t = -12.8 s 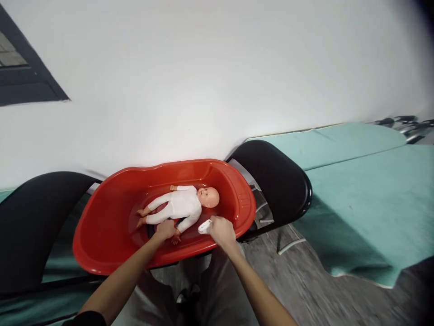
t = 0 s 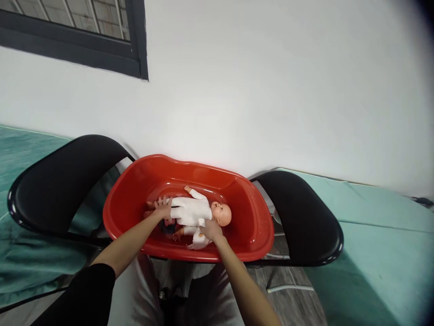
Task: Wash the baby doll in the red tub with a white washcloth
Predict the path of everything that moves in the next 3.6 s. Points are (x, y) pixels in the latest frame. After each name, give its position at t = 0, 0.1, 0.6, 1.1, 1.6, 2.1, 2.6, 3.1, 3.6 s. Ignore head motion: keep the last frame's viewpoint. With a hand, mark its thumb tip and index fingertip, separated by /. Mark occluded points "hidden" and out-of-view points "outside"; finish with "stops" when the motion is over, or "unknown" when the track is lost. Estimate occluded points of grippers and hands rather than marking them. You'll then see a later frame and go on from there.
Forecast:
white washcloth: (199, 238) (204, 232) (213, 240) (212, 246) (211, 249) (209, 259) stops
left hand: (171, 223)/(172, 196) (175, 217)/(173, 193) (172, 231)/(169, 235) (170, 238)/(168, 241) (170, 244)/(166, 249) (168, 251)/(165, 260) stops
right hand: (203, 229)/(204, 228) (211, 227)/(211, 225) (217, 238)/(219, 236) (216, 246)/(219, 244) (216, 251)/(218, 247) (216, 262)/(215, 258) stops

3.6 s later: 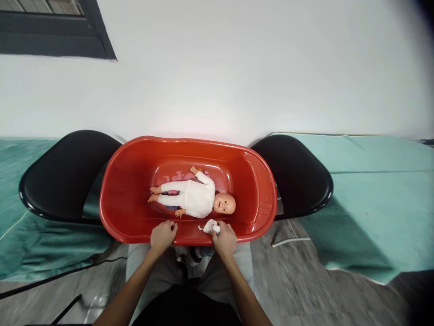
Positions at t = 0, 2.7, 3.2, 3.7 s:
white washcloth: (211, 226) hidden (179, 165) (153, 183)
left hand: (175, 224)/(173, 231) (177, 202)/(179, 203) stops

